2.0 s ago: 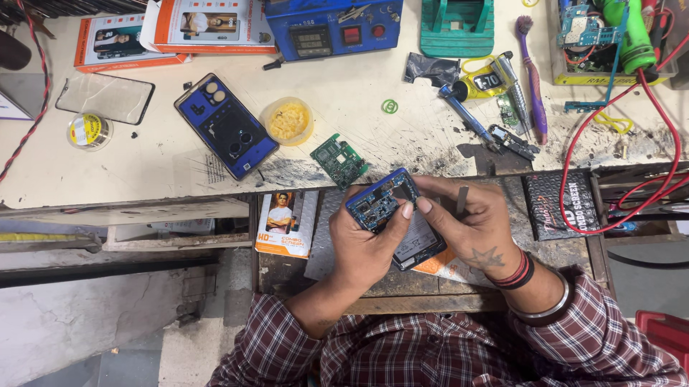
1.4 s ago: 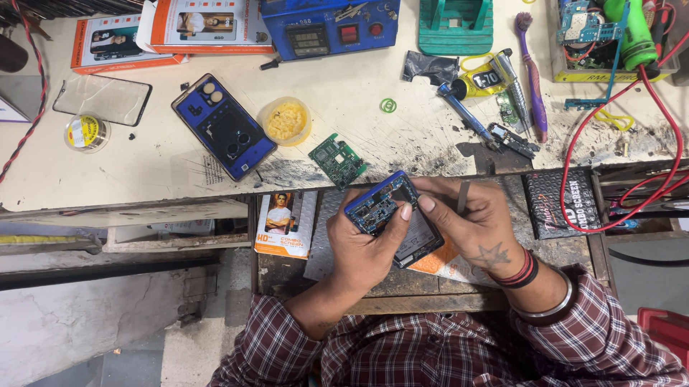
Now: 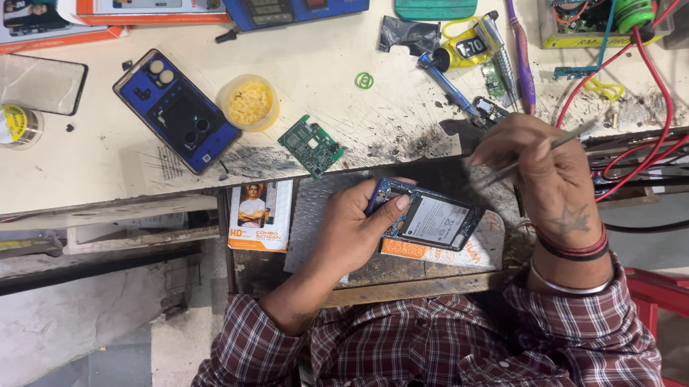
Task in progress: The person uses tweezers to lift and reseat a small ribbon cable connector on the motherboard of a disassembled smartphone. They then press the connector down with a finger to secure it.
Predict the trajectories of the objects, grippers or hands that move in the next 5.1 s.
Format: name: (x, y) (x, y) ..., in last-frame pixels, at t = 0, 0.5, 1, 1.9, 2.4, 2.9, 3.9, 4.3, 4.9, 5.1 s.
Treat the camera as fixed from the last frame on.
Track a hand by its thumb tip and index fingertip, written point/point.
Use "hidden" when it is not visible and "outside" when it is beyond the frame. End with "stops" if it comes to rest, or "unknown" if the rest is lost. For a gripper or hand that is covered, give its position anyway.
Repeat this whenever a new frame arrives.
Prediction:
opened blue smartphone with exposed battery: (426, 217) (432, 222) (447, 229) (456, 234) (458, 232) (461, 232) (454, 233) stops
metal tweezers: (535, 154) (525, 217) (528, 232) (493, 236) (519, 235) (572, 232) (504, 229) stops
left hand: (407, 200)/(412, 190) (414, 202)/(415, 188) (420, 217)/(410, 184) (419, 226)/(408, 195) (410, 270)/(406, 198) (423, 266)/(411, 199) (425, 236)/(420, 206) stops
right hand: (536, 142)/(479, 166) (485, 219)/(491, 211) (509, 232)/(509, 214) (466, 271)/(483, 207) (486, 270)/(502, 212) (549, 233)/(539, 234) (473, 226)/(481, 222) (476, 225)/(483, 223) (470, 227)/(478, 223) (470, 227)/(478, 223)

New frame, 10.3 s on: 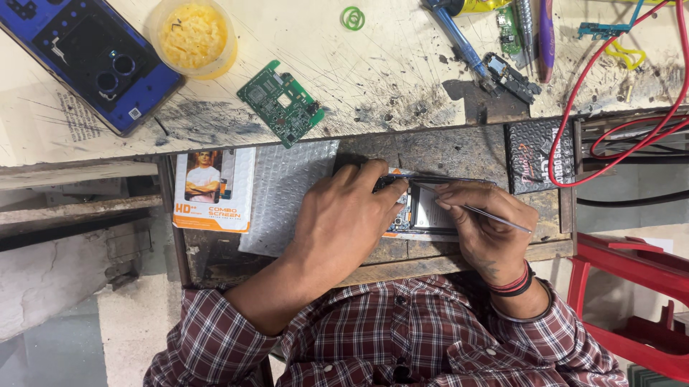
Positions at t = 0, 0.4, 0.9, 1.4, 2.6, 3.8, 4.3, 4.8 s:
metal tweezers: (472, 209) (470, 207) (469, 208) (467, 211) (465, 209) (468, 196) stops
left hand: (397, 212)/(397, 186) (397, 213)/(397, 186) (397, 213)/(398, 187) (397, 212)/(394, 184) (397, 206)/(395, 169) stops
right hand: (443, 199)/(447, 197) (443, 199)/(446, 196) (442, 199)/(446, 197) (441, 200)/(443, 197) (441, 198)/(440, 196) (437, 188)/(442, 185) stops

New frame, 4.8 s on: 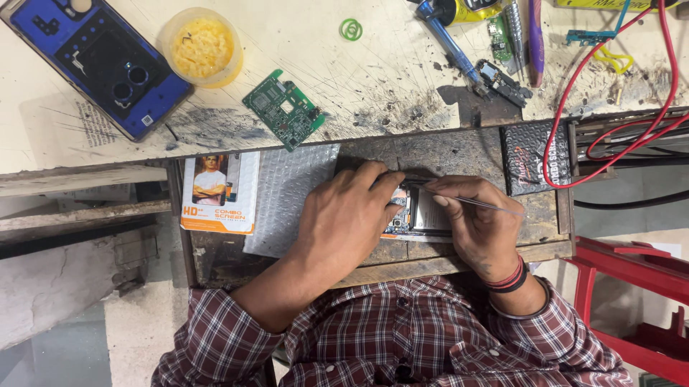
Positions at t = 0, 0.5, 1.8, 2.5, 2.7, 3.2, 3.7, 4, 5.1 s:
left hand: (399, 211)/(395, 174) (401, 211)/(396, 174) (401, 214)/(395, 183) (401, 213)/(396, 189) (402, 213)/(397, 189) (401, 214)/(396, 192) stops

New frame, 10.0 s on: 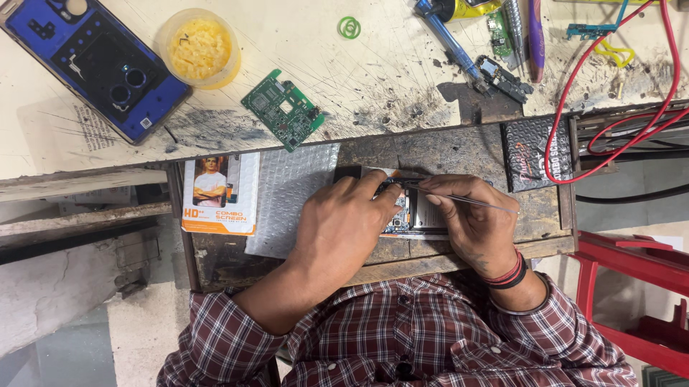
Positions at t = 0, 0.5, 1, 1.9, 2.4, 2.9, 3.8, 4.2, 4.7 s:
metal tweezers: (462, 199) (461, 198) (466, 200) hidden hidden hidden (527, 240) (466, 206) (473, 201)
left hand: (393, 212)/(390, 190) (391, 212)/(390, 187) (391, 214)/(390, 190) (388, 213)/(386, 189) (386, 214)/(382, 191) (382, 214)/(378, 192) (372, 210)/(379, 189) (386, 213)/(384, 189) (398, 214)/(392, 179)
right hand: (432, 192)/(437, 188) (430, 193)/(436, 188) (434, 196)/(442, 189) (542, 385)/(517, 358) outside/(566, 386) (574, 369)/(552, 349) (510, 253)/(488, 251) (454, 213)/(451, 201) (441, 205)/(444, 197)

